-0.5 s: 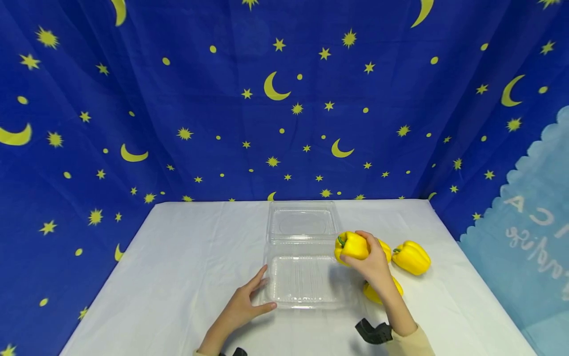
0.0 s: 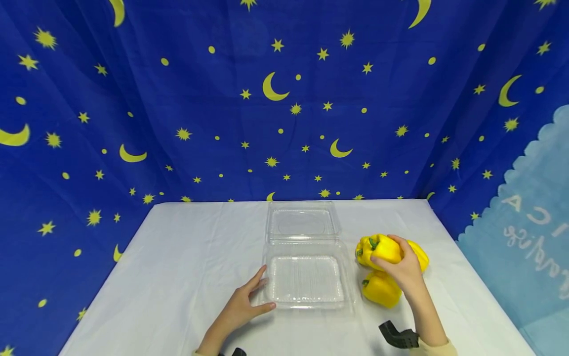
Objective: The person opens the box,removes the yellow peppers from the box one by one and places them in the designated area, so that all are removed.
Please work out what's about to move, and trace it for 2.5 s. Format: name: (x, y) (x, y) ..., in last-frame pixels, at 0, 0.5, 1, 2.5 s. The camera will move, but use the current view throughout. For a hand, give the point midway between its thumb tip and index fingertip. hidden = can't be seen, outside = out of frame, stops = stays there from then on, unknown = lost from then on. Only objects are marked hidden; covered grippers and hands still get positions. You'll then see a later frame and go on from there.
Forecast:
yellow bell pepper: (384, 251) (404, 258) (424, 274) (422, 295)
right hand: (379, 247) (400, 253) (422, 265) (418, 288)

